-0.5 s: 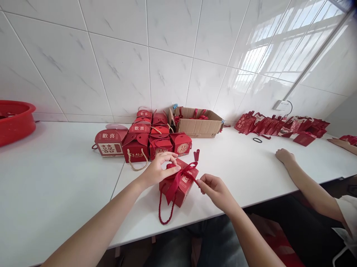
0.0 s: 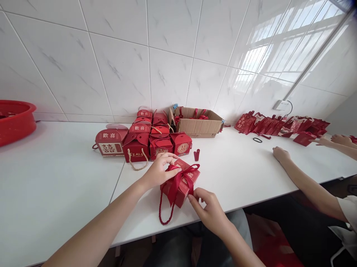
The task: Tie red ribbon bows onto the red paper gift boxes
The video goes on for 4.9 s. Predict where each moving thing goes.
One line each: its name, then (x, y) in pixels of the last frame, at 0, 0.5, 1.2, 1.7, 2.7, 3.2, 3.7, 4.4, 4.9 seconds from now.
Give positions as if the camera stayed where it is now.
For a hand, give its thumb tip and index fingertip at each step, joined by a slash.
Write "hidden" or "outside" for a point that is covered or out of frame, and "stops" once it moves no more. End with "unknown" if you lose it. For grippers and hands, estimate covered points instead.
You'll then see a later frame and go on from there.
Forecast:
red paper gift box with rope handles: (179, 185) (179, 184) (241, 156) (263, 143) stops
red ribbon bow: (181, 174) (182, 173) (246, 149) (266, 136) stops
long red satin ribbon: hidden hidden hidden hidden hidden hidden (203, 111) (219, 106) (243, 100)
left hand: (180, 169)/(171, 172) (168, 150)/(173, 159) (179, 163)/(180, 164) (181, 163)/(181, 165) (182, 177)/(187, 169) (181, 180)/(187, 173) (180, 180)/(186, 175) (180, 178)/(187, 173) (181, 177)/(187, 172)
right hand: (190, 195)/(196, 206) (186, 201)/(196, 182) (224, 176)/(246, 170) unknown

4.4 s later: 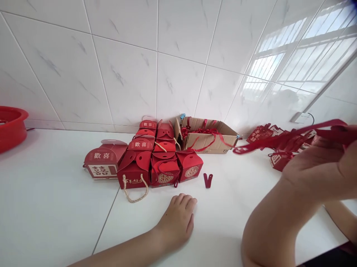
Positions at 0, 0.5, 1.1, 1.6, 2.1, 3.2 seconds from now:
long red satin ribbon: (242, 123) (293, 122) (253, 144) (253, 244) (216, 240) (227, 228)
long red satin ribbon: hidden (241, 154) (221, 172) stops
left hand: (189, 216)/(198, 208) (191, 213)/(199, 206) (193, 215)/(198, 203) (208, 172)/(209, 160) outside (215, 220)/(209, 237)

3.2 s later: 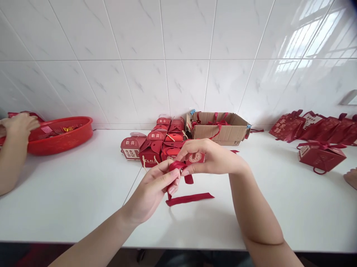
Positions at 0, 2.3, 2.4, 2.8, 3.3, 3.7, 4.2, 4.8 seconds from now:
red gift box with cream double-happiness panel: (133, 148) (114, 167) (112, 173) (170, 184) (171, 182) (172, 183) (174, 184) (170, 186)
long red satin ribbon: (178, 169) hidden (251, 152) (195, 182) (201, 185) (200, 186) (200, 187) (183, 182)
left hand: (178, 170)/(176, 181) (117, 168)/(112, 150) (116, 176)/(113, 155) (174, 185)/(167, 167) (167, 180)/(165, 164) (169, 181)/(166, 167) (174, 175)/(178, 165) (166, 167)/(170, 169)

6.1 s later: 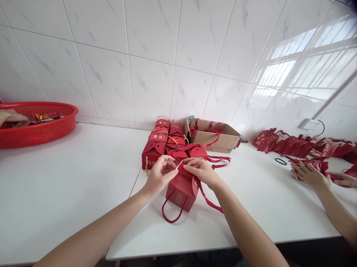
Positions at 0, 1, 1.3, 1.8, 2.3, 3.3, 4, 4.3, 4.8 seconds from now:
red gift box with cream double-happiness panel: (182, 189) (182, 189) (192, 185) stops
long red satin ribbon: (197, 182) (199, 181) (199, 182) (203, 172) (200, 163) (204, 163) (208, 160) stops
left hand: (178, 169)/(174, 162) (178, 162)/(174, 169) (176, 145)/(173, 152) (189, 115)/(185, 122) (181, 110)/(179, 117) (170, 109)/(170, 115) (188, 117)/(185, 109) (190, 111)/(187, 104) (193, 110)/(185, 106)
right hand: (184, 165)/(185, 172) (198, 159)/(196, 166) (216, 197)/(205, 206) (235, 158)/(229, 159) (225, 143)/(223, 139) (239, 135)/(234, 136) (247, 124)/(239, 127) (244, 120)/(235, 125) (241, 118)/(233, 119)

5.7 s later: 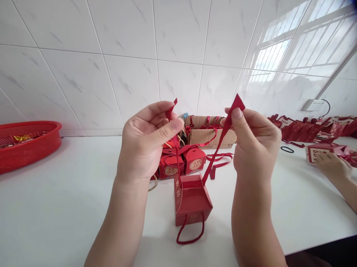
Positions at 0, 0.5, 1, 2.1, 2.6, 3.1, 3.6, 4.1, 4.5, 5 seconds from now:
long red satin ribbon: (204, 180) (204, 180) (204, 184) (206, 143) (193, 148) (193, 147) (191, 148) (200, 140) (193, 159) (194, 177)
left hand: (183, 119)/(173, 107) (168, 110)/(167, 106) (166, 108)/(150, 101) (208, 137)/(189, 117) (193, 143)/(189, 155) (186, 138)/(199, 138) (194, 146)/(195, 144) (183, 138)/(182, 141) (154, 151)/(151, 152) (136, 167)/(135, 165)
right hand: (240, 111)/(227, 117) (238, 111)/(227, 114) (239, 112)/(226, 118) (208, 127)/(199, 145) (205, 145)/(198, 154) (203, 143)/(203, 156) (199, 143)/(211, 158) (209, 135)/(204, 145) (242, 153)/(231, 159) (250, 169)/(241, 173)

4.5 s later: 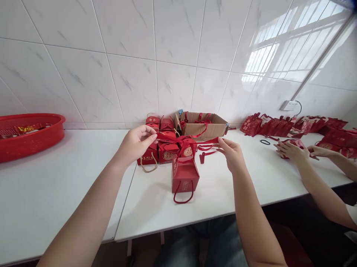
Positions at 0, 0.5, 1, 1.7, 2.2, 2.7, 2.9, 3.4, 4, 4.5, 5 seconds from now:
long red satin ribbon: (186, 141) (186, 155) (185, 163) stops
left hand: (159, 134)/(156, 136) (144, 146)/(142, 146) (130, 167)/(130, 166) (134, 165)/(135, 162) (183, 166)/(183, 162) (183, 164)/(180, 158) (178, 158)/(172, 164) (179, 163)/(171, 170) (179, 166)/(172, 173) (186, 166)/(180, 166) (186, 167)/(180, 166)
right hand: (219, 138)/(213, 143) (226, 150)/(221, 155) (234, 168)/(231, 171) (234, 168)/(236, 168) (189, 171)/(182, 157) (190, 166)/(187, 154) (197, 159)/(194, 159) (195, 163)/(202, 171) (195, 165)/(203, 173) stops

